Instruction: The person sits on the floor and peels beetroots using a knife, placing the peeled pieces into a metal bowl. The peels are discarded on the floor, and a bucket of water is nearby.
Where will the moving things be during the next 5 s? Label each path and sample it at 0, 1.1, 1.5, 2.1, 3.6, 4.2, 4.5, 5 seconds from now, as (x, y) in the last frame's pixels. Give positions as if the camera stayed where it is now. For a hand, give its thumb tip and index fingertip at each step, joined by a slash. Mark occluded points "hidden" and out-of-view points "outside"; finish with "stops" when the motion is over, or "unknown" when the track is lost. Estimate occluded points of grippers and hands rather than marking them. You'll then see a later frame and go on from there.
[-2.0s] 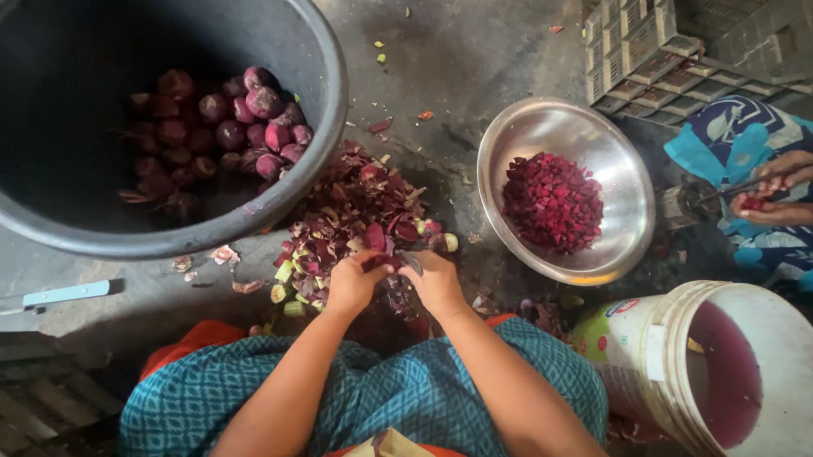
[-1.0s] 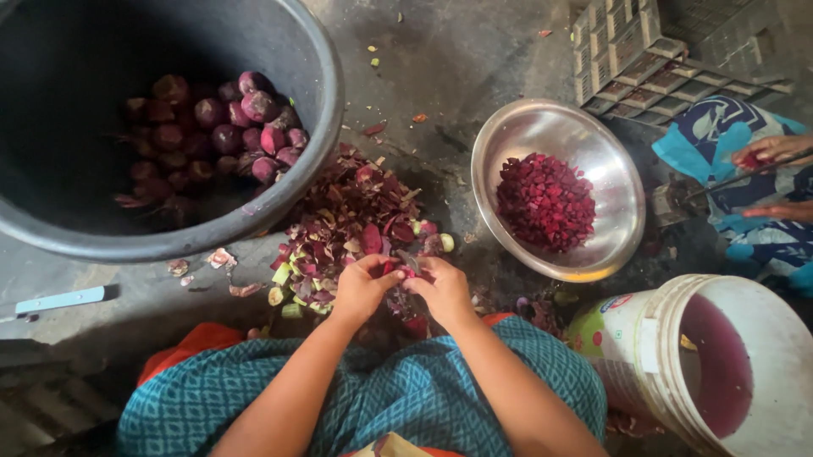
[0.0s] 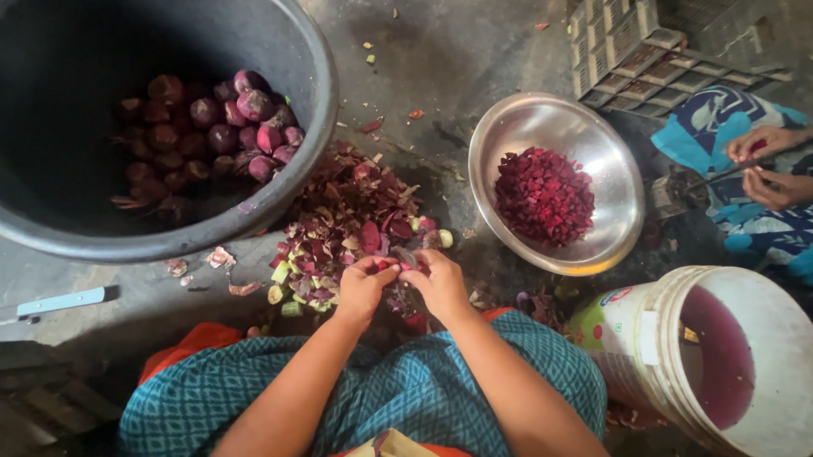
peeled beetroot piece: (391, 264) (394, 273) (394, 272) (384, 268) (385, 267) (392, 278) (391, 273) (401, 280)
left hand: (395, 269)/(395, 265) (393, 282)/(403, 270) (400, 281)/(402, 267) (389, 272)/(386, 265) (388, 269)/(387, 267) (382, 283)/(398, 262) (378, 280)/(395, 257) (400, 288)/(403, 267)
right hand: (404, 274)/(409, 257) (501, 227)/(505, 216) (414, 278)/(410, 263) (397, 274)/(399, 260) (399, 272)/(401, 260) (472, 240)/(474, 228) (452, 274)/(453, 259) (412, 289)/(410, 279)

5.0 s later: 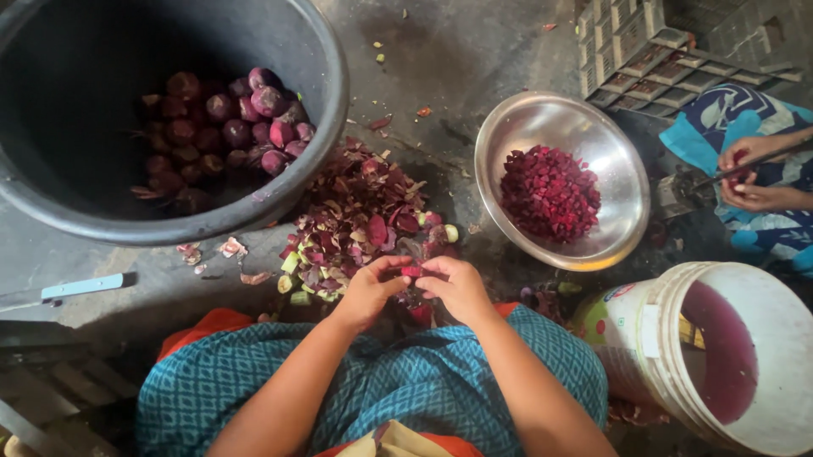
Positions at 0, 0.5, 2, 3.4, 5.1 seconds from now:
peeled beetroot piece: (409, 272) (404, 267) (408, 266) (399, 261) (394, 266)
left hand: (408, 280)/(411, 259) (399, 275)/(398, 259) (407, 272)/(404, 261) (395, 267)/(392, 258) (394, 272)/(395, 260)
right hand: (420, 281)/(417, 271) (421, 271)/(415, 258) (416, 268)/(413, 254) (410, 266)/(410, 253) (412, 274)/(408, 259)

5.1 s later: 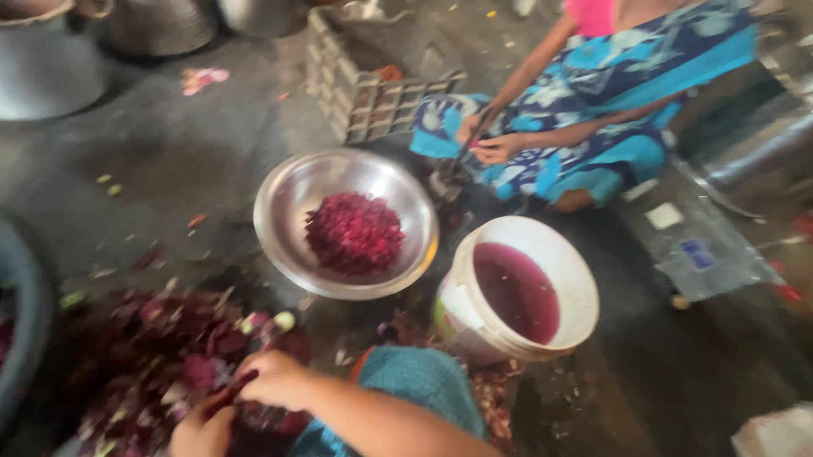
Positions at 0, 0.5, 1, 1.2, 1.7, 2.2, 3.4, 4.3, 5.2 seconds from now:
peeled beetroot piece: (229, 394) (231, 387) (241, 381) (240, 380) (232, 385) (226, 383) (236, 400) (220, 394) (229, 387)
left hand: (237, 397)/(235, 383) (230, 403)/(217, 388) (230, 402)/(216, 382) (224, 401)/(216, 383) (227, 398)/(215, 384) (226, 393)/(219, 385) (240, 404)/(234, 396) (216, 400)/(207, 393) (218, 399)/(212, 389)
right hand: (247, 392)/(235, 380) (254, 376)/(246, 365) (245, 389)/(236, 377) (245, 389)/(234, 375) (245, 387)/(238, 373) (240, 377)/(231, 373) (245, 390)/(241, 387) (232, 395)/(232, 374) (230, 400)/(223, 382)

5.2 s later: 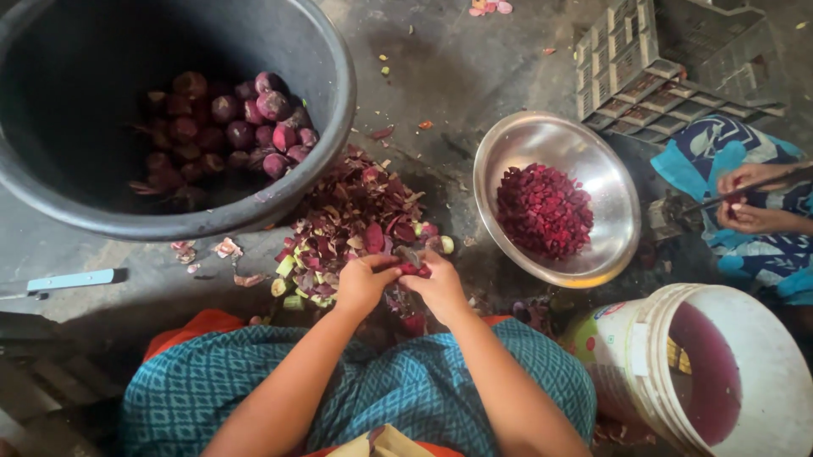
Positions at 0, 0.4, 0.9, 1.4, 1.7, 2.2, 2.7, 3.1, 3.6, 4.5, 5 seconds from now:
peeled beetroot piece: (406, 268) (397, 267) (408, 273) (394, 268) (410, 284) hidden hidden hidden hidden hidden hidden
peeled beetroot chunk: hidden hidden hidden hidden hidden hidden (401, 276) (403, 270) (397, 264) (420, 265) (405, 268)
left hand: (396, 271)/(392, 260) (395, 267)/(392, 257) (400, 275)/(400, 266) (396, 272)/(394, 268) (399, 291)/(404, 284) (421, 335)/(427, 314) (403, 293)/(395, 268) (398, 286)/(394, 256) (400, 280)/(388, 259) (393, 271)/(394, 262) (408, 284)/(400, 259)
right hand: (403, 278)/(404, 261) (406, 273)/(408, 256) (406, 281)/(407, 269) (405, 277)/(410, 264) (413, 288)/(413, 277) (545, 235)/(563, 220) (427, 287)/(422, 267) (412, 283)/(411, 260) (415, 269)/(406, 256) (429, 267)/(422, 248) (416, 279)/(413, 261)

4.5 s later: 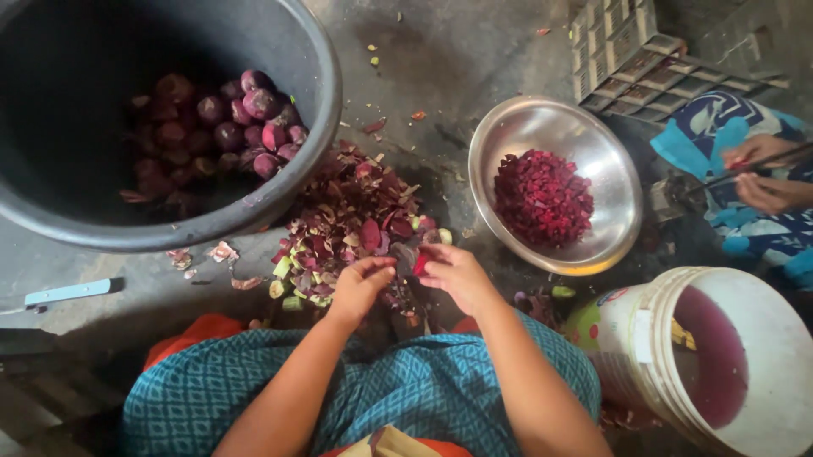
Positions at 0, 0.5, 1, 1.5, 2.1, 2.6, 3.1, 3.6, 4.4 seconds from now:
peeled beetroot chunk: (419, 264) (404, 268) (397, 265) (388, 270) (403, 273) (400, 270) (392, 267) (385, 268) (393, 271)
left hand: (392, 271)/(392, 262) (408, 284)/(398, 258) (400, 276)/(390, 265) (389, 270)/(387, 269) (399, 283)/(395, 268) (395, 274)/(394, 265) (393, 269)/(389, 267) (384, 271)/(384, 267) (397, 277)/(390, 260)
right hand: (428, 265)/(420, 247) (415, 278)/(412, 260) (411, 269)/(405, 260) (401, 270)/(396, 265) (410, 283)/(409, 266) (412, 277)/(410, 260) (403, 264)/(396, 255) (421, 275)/(417, 259) (407, 277)/(407, 264)

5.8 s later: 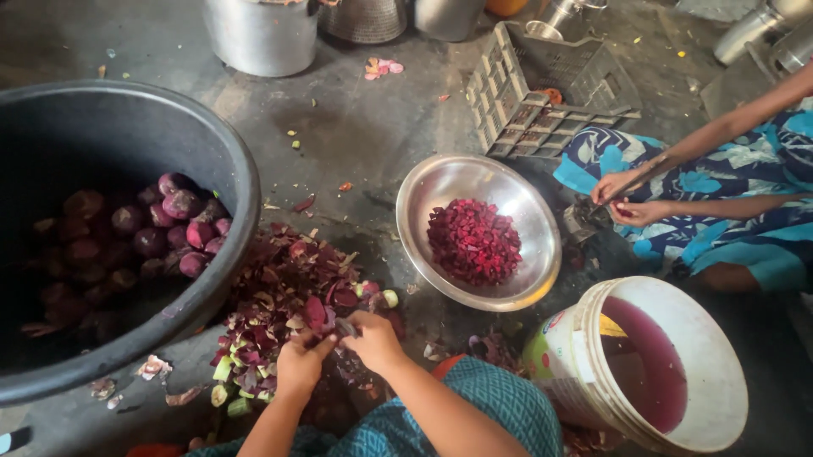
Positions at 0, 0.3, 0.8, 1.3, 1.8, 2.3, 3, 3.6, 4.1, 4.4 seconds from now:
peeled beetroot chunk: (333, 335) (349, 334) (340, 336) (331, 338) (337, 347) (348, 344) (351, 334) (335, 327) (348, 332) (334, 331)
left hand: (333, 338)/(327, 333) (338, 340)/(339, 336) (337, 339)/(336, 334) (333, 336)/(332, 335) (350, 356)/(348, 346) (340, 358)/(348, 338) (342, 339)/(344, 331) (336, 332)/(335, 327) (344, 335)/(341, 332) (335, 329)/(334, 328)
right hand: (342, 339)/(343, 328) (347, 348)/(348, 332) (346, 342)/(344, 327) (344, 339)/(344, 324) (407, 299)/(409, 287) (367, 349)/(359, 328) (357, 338)/(355, 323) (346, 333)/(346, 316) (351, 339)/(352, 323) (340, 334)/(343, 320)

